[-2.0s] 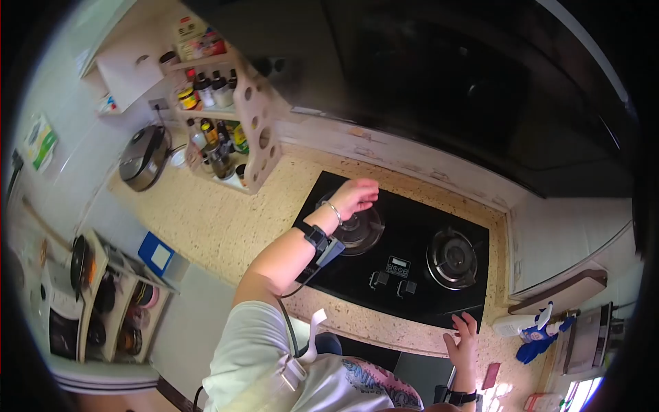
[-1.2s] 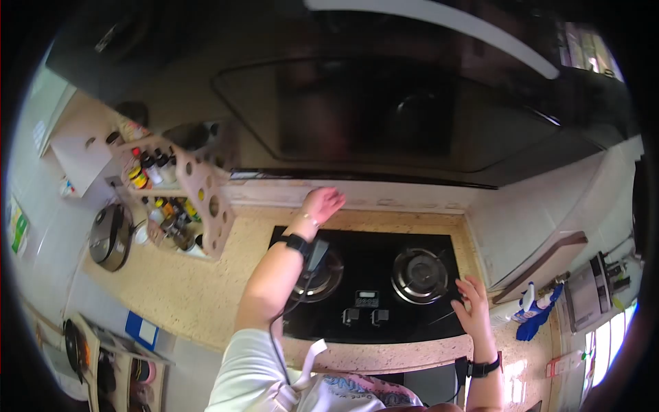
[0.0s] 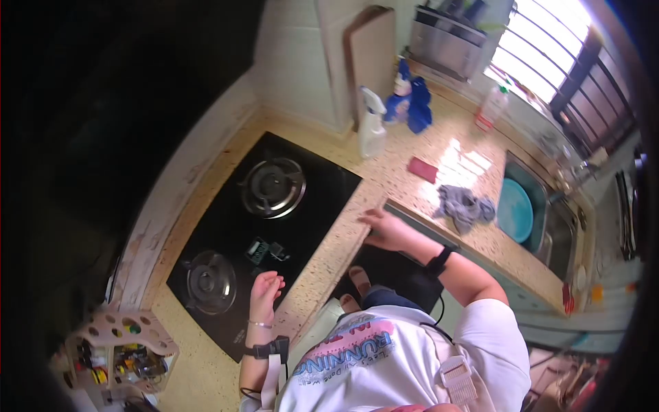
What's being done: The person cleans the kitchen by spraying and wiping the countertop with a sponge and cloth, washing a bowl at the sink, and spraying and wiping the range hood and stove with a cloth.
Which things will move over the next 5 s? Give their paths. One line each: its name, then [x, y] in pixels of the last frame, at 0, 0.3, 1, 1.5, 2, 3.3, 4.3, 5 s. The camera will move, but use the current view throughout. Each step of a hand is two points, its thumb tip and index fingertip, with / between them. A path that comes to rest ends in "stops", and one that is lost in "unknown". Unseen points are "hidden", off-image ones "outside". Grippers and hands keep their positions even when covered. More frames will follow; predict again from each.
white spray bottle: [372, 127] [372, 127] [375, 131] [381, 133] [424, 168] [83, 380] [292, 107] [216, 230]
larger gray cloth: [456, 206] [456, 206] [456, 206] [456, 206] [456, 206] [456, 206] [449, 206] [473, 212]
smaller gray cloth: [483, 210] [483, 210] [486, 204] [500, 185] [475, 160] [451, 151] stops
left hand: [276, 279]/[276, 273] [347, 225]/[341, 212] [382, 107]/[357, 99] [382, 105]/[366, 99] [445, 137]/[413, 124] unknown
right hand: [369, 242]/[358, 221] [458, 225]/[459, 203] [485, 214]/[482, 195] [507, 178]/[501, 170] [476, 170]/[481, 152] [440, 217]/[439, 202] [455, 221]/[449, 201] [475, 218]/[472, 201]

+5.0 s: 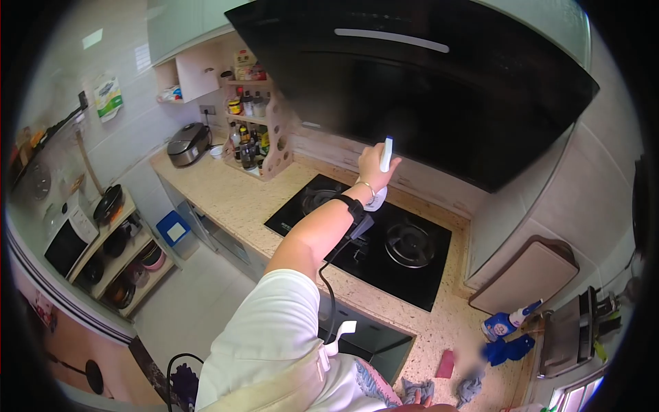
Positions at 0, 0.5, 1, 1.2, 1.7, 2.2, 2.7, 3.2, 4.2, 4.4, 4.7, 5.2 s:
white spray bottle: [379, 188] [316, 176] [343, 188] [365, 199] [430, 214] [465, 157] [296, 191] [205, 203] [232, 187] stops
larger gray cloth: [417, 391] [411, 383] [416, 394] [419, 394] [416, 392] [413, 392] [467, 330] [521, 59] [362, 10] [259, 38] hidden hidden
left hand: [398, 159]/[387, 155] [320, 142]/[310, 140] [355, 168]/[349, 162] [382, 178]/[376, 170] [465, 186]/[455, 172] [502, 107]/[481, 100] [303, 149]/[292, 146] [199, 176]/[193, 176] [223, 176]/[219, 157] [214, 133]/[208, 113] [263, 107]/[260, 87] [296, 120]/[297, 99]
right hand: [410, 397]/[428, 387] [399, 398]/[419, 388] [402, 396]/[419, 389] [400, 397]/[424, 395] [399, 395]/[421, 395] [397, 398]/[417, 396] [488, 342]/[487, 318] [508, 35]/[533, 47] [346, 18]/outside [262, 58]/[254, 54] [278, 49]/[273, 42] [457, 77]/[464, 63]

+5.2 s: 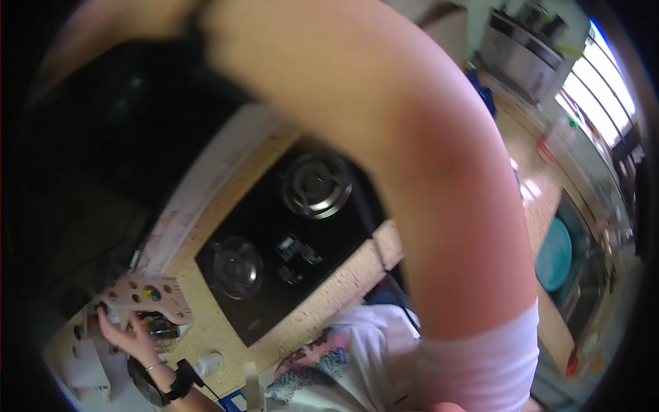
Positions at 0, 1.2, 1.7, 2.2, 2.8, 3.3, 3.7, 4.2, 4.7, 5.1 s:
larger gray cloth: hidden outside [74, 172] [67, 330] [148, 334] [35, 294] [127, 270] [67, 300] [100, 229] [230, 111]
left hand: [127, 314]/[100, 309] [184, 359]/[152, 359] [202, 370]/[171, 371] [219, 382]/[194, 379] [138, 334]/[137, 326] [52, 291]/[41, 297] [117, 257]/[121, 273] [48, 233]/[34, 270] [111, 214]/[75, 204] [204, 137]/[202, 120]

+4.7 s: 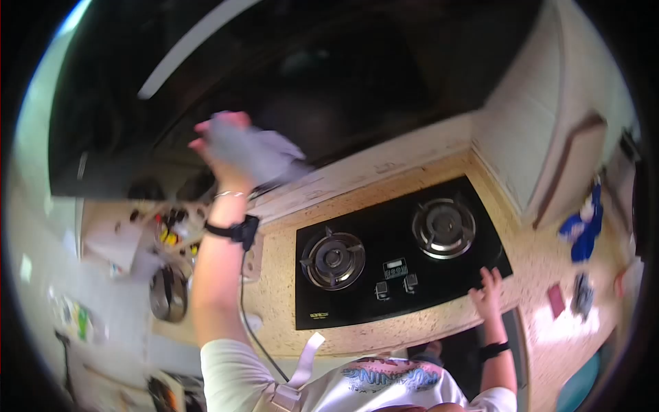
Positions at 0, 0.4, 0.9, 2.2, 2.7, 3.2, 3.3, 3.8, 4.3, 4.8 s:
larger gray cloth: [254, 151] [416, 129] [407, 192] [288, 104] [272, 155] [459, 113] [417, 128] [474, 107] [358, 148] [247, 196]
left hand: [274, 146]/[242, 114] [386, 137]/[389, 122] [388, 199]/[402, 178] [172, 143]/[129, 118] [175, 142]/[137, 115] [178, 139]/[138, 114] [182, 139]/[143, 111] [186, 138]/[150, 109] [177, 164]/[144, 138] [201, 340]/[171, 331]
right hand: [474, 291]/[484, 270] [485, 301]/[497, 284] [409, 239]/[413, 212] [277, 125]/[266, 92] [259, 162]/[254, 135] [436, 106]/[449, 106] [400, 105]/[414, 105] [436, 82]/[447, 79] [335, 122]/[350, 116] [228, 207]/[234, 193]

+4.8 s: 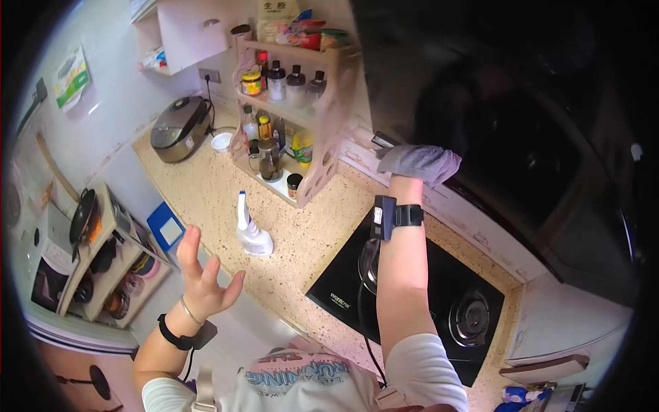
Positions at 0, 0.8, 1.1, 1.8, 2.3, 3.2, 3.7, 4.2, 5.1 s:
white spray bottle: [252, 233] [256, 233] [282, 240] [426, 246] [375, 258] [264, 215] [239, 211] [244, 208] [235, 213]
larger gray cloth: [420, 163] [453, 190] [446, 221] [438, 405] [402, 401] [437, 171] [446, 175] [498, 206] [517, 57]
left hand: [237, 272]/[217, 251] [259, 222]/[239, 196] [299, 226]/[292, 206] [458, 242]/[453, 221] [421, 265]/[414, 241] [270, 201]/[266, 189] [241, 199]/[236, 187] [246, 197]/[243, 185] [238, 205]/[233, 192]
right hand: [390, 147]/[408, 143] [426, 199]/[431, 198] [431, 197]/[440, 188] [471, 399]/[458, 392] [435, 397]/[414, 395] [427, 152]/[442, 164] [441, 161]/[458, 173] [497, 188]/[517, 199] [525, 58]/[489, 16]

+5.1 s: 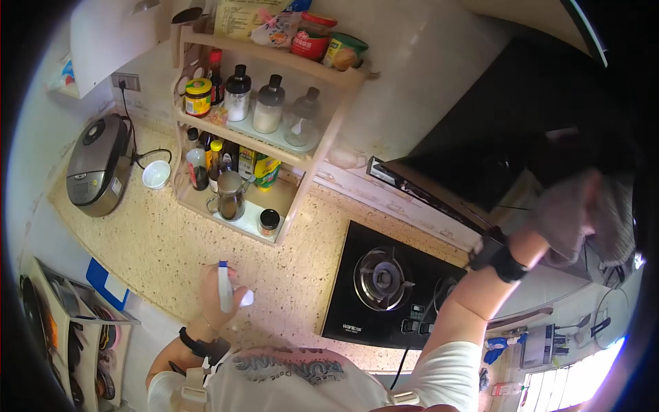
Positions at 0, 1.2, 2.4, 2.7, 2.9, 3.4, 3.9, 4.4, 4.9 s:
larger gray cloth: [585, 218] [512, 233] [601, 282] [577, 262] [580, 273] [511, 255] [473, 238] [524, 268] [425, 200]
left hand: [242, 290]/[231, 277] [155, 287]/[120, 264] [455, 328]/[466, 317] [547, 303]/[573, 293] [580, 255]/[611, 262] [585, 243]/[618, 249] [591, 231]/[620, 248] [276, 370]/[251, 376] [336, 317]/[317, 286]
right hand: [584, 208]/[588, 183] [538, 234]/[538, 227] [612, 268]/[612, 268] [578, 264]/[586, 252] [588, 259]/[596, 252] [519, 246]/[520, 250] [481, 225]/[478, 228] [509, 249]/[502, 250] [398, 188]/[399, 180]

